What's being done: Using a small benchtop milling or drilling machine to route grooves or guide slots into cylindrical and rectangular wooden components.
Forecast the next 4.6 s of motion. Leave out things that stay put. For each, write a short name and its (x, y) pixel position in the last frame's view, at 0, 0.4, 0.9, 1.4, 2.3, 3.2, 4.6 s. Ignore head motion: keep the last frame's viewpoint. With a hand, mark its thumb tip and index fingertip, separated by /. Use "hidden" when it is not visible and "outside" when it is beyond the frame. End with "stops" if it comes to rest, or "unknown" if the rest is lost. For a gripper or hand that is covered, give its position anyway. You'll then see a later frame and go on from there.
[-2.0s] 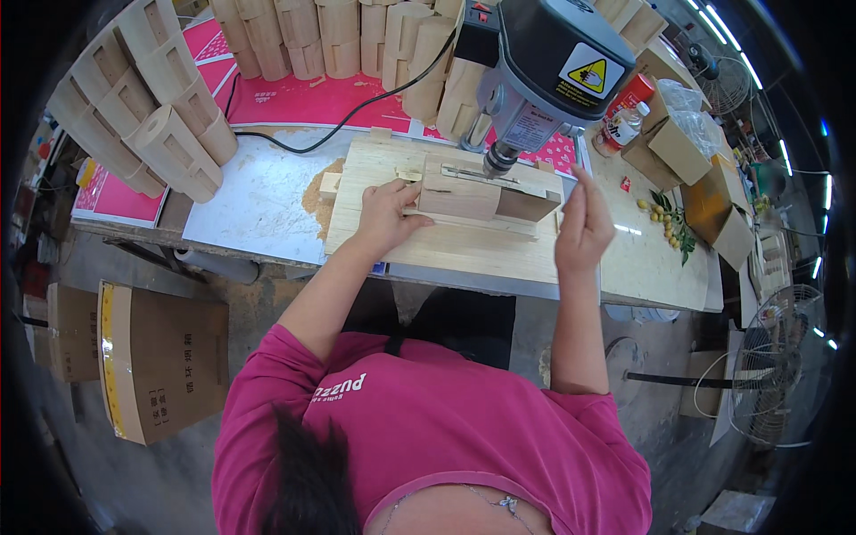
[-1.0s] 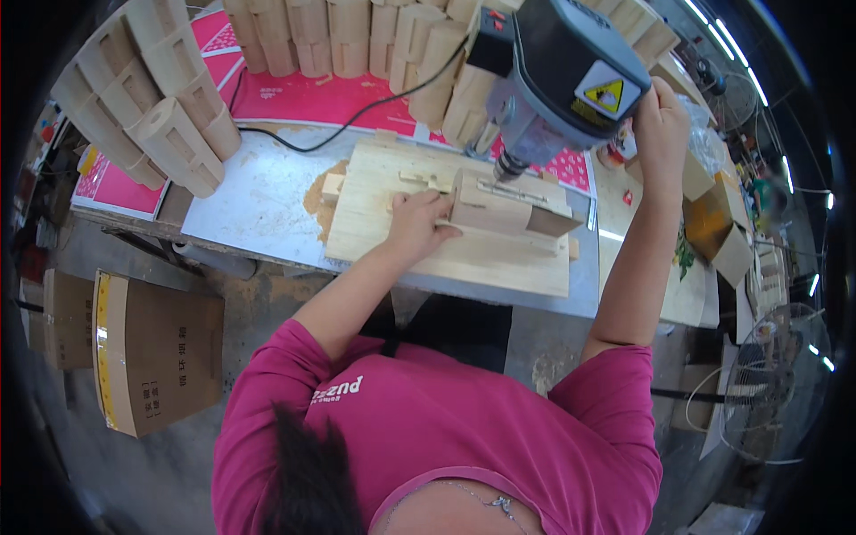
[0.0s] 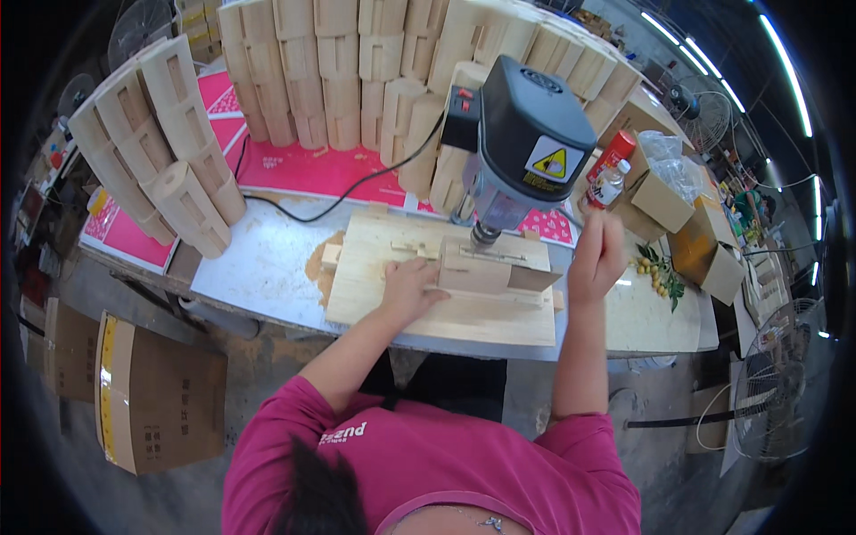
slotted wooden cylinder: (475, 269) (474, 265) (431, 291) (383, 297) (458, 304) (447, 263) (466, 265)
sliding wooden jig with metal guide: (527, 281) (527, 277) (504, 305) (488, 309) (506, 312) (500, 276) (517, 276)
drill press feed lever with red knob: (575, 218) (596, 138) (596, 141) (596, 141) (596, 141) (596, 141) (593, 130)
left hand: (446, 298)/(440, 266) (450, 293)/(444, 266) (403, 322)/(396, 301) (363, 277)/(355, 290) (427, 334)/(425, 292) (418, 294)/(419, 260) (434, 296)/(433, 263)
right hand: (585, 214)/(581, 213) (580, 151)/(579, 141) (531, 307)/(534, 291) (521, 310)/(522, 295) (521, 311)/(528, 291) (605, 149)/(601, 133) (588, 114)/(587, 114)

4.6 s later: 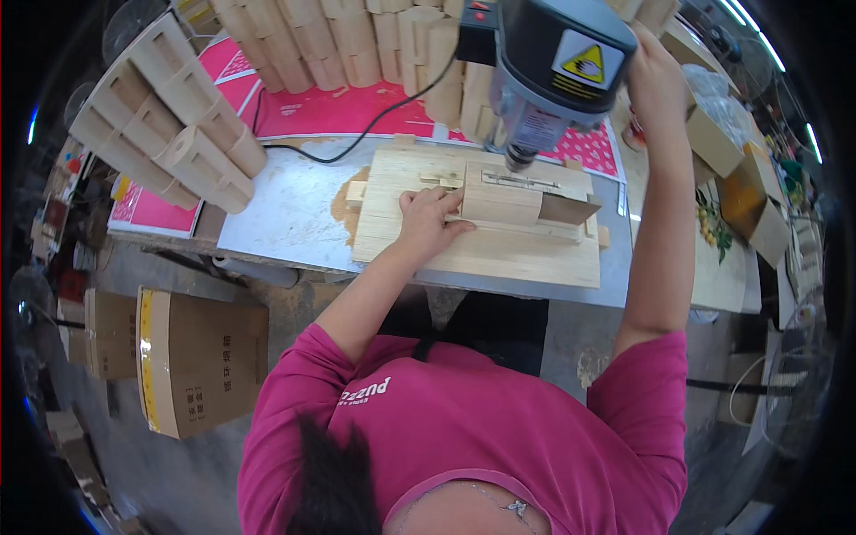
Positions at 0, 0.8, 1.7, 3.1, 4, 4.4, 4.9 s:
slotted wooden cylinder: (502, 198) (508, 201) (512, 200) (413, 243) (492, 241) (504, 197) (480, 197)
sliding wooden jig with metal guide: (558, 210) (557, 212) (567, 214) (522, 252) (553, 252) (557, 214) (535, 208)
drill press feed lever with red knob: (631, 48) (594, 163) (639, 54) stops
left hand: (469, 232)/(466, 197) (479, 228)/(473, 204) (488, 233)/(479, 199) (389, 219)/(381, 235) (465, 276)/(457, 228) (472, 240)/(468, 198) (449, 232)/(446, 196)
right hand: (623, 29)/(623, 32) (588, 193)/(583, 187) (620, 43)/(615, 40) (551, 252)/(553, 232) (564, 251)/(578, 235) (569, 216)/(584, 203) (547, 204)/(564, 180)

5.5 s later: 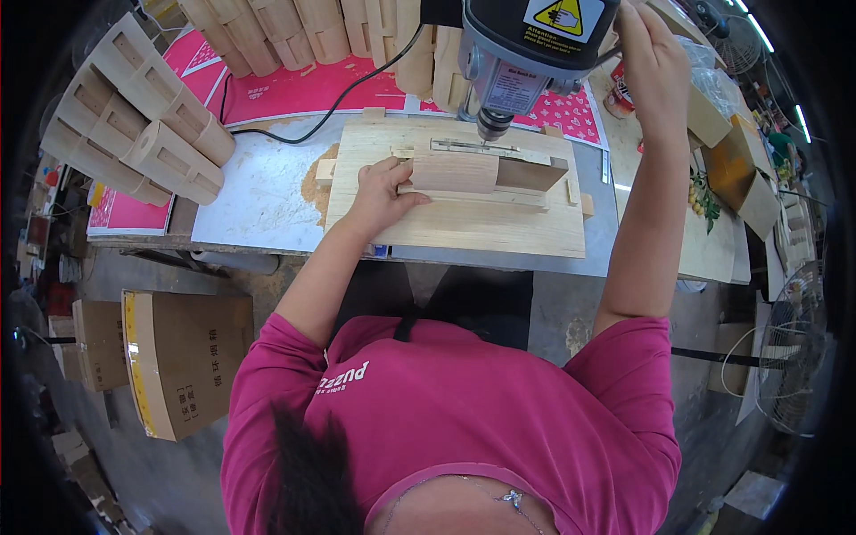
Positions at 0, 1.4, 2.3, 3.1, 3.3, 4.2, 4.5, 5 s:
slotted wooden cylinder: (455, 167) (490, 165) (483, 169) (473, 183) (405, 209) (250, 206) (131, 183) (129, 129)
sliding wooden jig with metal guide: (518, 177) (548, 178) (541, 178) (532, 193) (512, 217) (502, 218) stops
drill press feed lever with red knob: (611, 51) (623, 24) (580, 113) (615, 15) (615, 15) hidden hidden hidden
left hand: (424, 203)/(422, 172) (456, 203)/(447, 172) (452, 203)/(449, 165) (444, 211)/(434, 182) (383, 232)/(374, 204) (208, 212)/(238, 185) (120, 186)/(111, 178) (132, 117)/(110, 112)
right hand: (621, 14)/(617, 19) outside/(613, 16) (586, 128)/(586, 126) (543, 191)/(547, 173) (546, 214)/(549, 196) (540, 224)/(542, 205) stops

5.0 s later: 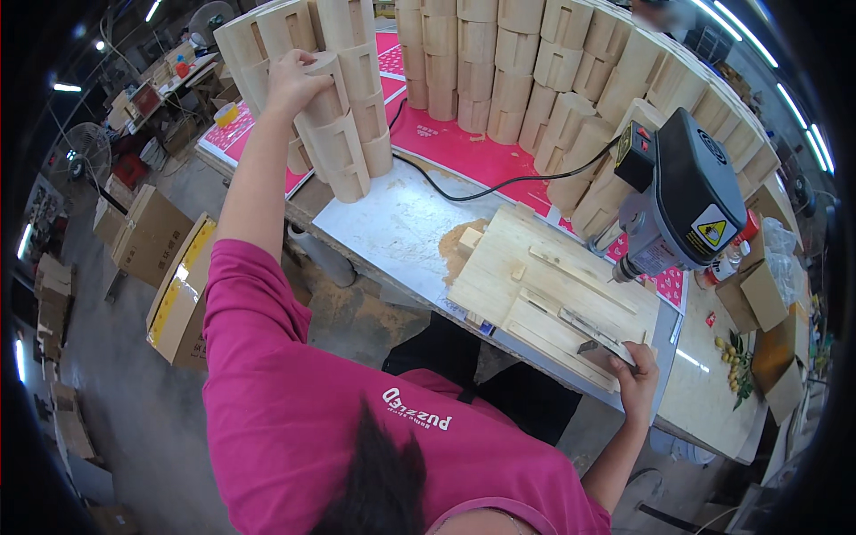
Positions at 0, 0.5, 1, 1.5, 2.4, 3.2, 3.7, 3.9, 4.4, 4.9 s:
slotted wooden cylinder: (641, 116) (641, 116) (641, 116) (646, 118) (646, 117) (639, 111) (602, 86) (568, 73) (501, 278) (521, 310)
left hand: (327, 81)/(306, 60) (350, 121)/(293, 97) (561, 116)/(544, 78) (632, 127)/(639, 103) (640, 111)/(643, 101) (647, 112)/(640, 95) (623, 99)/(597, 62) (589, 68)/(552, 39) (536, 269)/(530, 250) (553, 306)/(549, 287)
right hand: (613, 362)/(622, 348) (614, 361)/(623, 348) (610, 366)/(620, 353) (605, 368)/(617, 353) (606, 368)/(617, 353) (611, 372)/(620, 357) (610, 370)/(619, 356) (608, 374)/(617, 359) (609, 344)/(616, 327) (606, 343)/(614, 326)

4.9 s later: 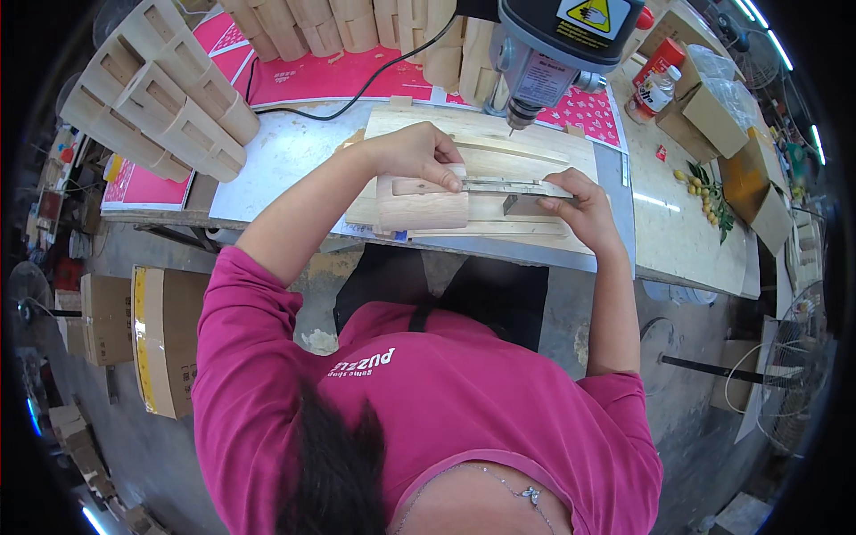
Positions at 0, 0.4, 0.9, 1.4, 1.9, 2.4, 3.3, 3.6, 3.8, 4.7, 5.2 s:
slotted wooden cylinder: (423, 202) (468, 204) (478, 195) (483, 155) (480, 154) (477, 155) (479, 158) (512, 164) stops
sliding wooden jig with metal guide: (515, 205) (525, 208) (538, 207) (541, 170) (541, 171) (538, 171) (540, 173) (569, 181) (567, 177) (557, 178) (566, 178)
drill press feed lever with red knob: (643, 20) (643, 20) (643, 20) (643, 20) (643, 20) (628, 54) (610, 110) (638, 18) (632, 40) (608, 110) (641, 19)
left hand: (461, 185)/(454, 168) (387, 94)/(415, 96) (459, 244)/(439, 183) (452, 194)/(444, 147) (446, 193)/(443, 158) (446, 192)/(444, 160) (448, 194)/(443, 163) (477, 199)/(472, 164) (475, 192)/(471, 160) (473, 196)/(469, 159) (488, 192)/(475, 164)
right hand: (543, 204)/(545, 184) (543, 207)/(546, 185) (549, 210)/(568, 183) (550, 174)/(571, 150) (610, 116)/(619, 96) (638, 16)/(643, 25) (613, 131)/(610, 127) outside/(622, 7) outside/(634, 17) (604, 131)/(603, 136) (610, 69)/(609, 53)

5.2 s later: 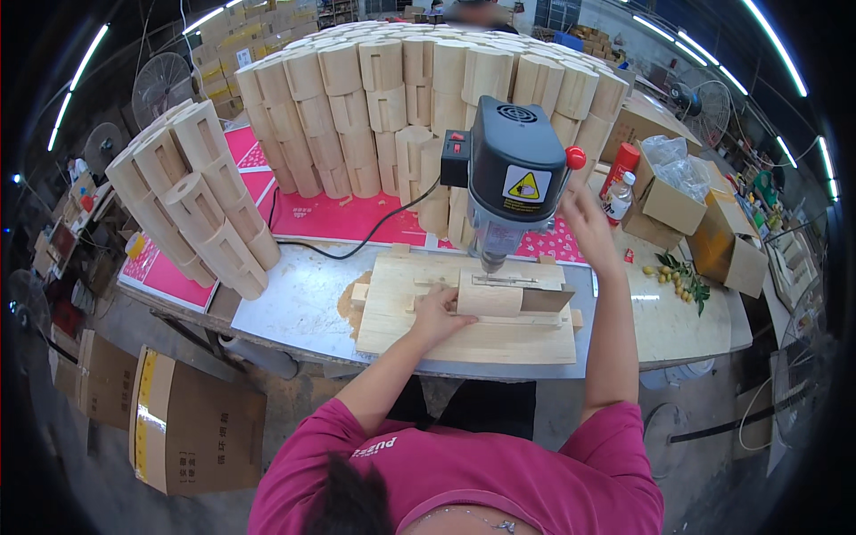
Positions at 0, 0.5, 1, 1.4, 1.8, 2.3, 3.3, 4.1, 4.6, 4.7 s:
slotted wooden cylinder: (490, 296) (403, 306) (405, 313) (422, 327) (422, 320) (468, 330) (464, 294) stops
sliding wooden jig with metal guide: (539, 301) (512, 328) (511, 334) (509, 336) (511, 336) (516, 331) (515, 300) stops
drill press feed lever with red knob: (574, 159) (574, 159) (574, 159) (574, 159) (574, 159) (574, 159) (574, 159) (573, 201) stops
left hand: (474, 322)/(462, 300) (384, 322)/(373, 303) (393, 283)/(383, 302) (403, 299)/(396, 323) (400, 288)/(394, 318) (443, 315)/(430, 334) (441, 325)/(438, 300) stops
right hand: (559, 204)/(559, 188) (541, 328)/(545, 314) (540, 335)/(544, 323) (538, 336)/(541, 320) (538, 338)/(541, 321) (529, 329)/(531, 316) (549, 269)/(557, 248) (576, 169)/(581, 176) (577, 174)/(576, 183) (578, 176)/(577, 182)

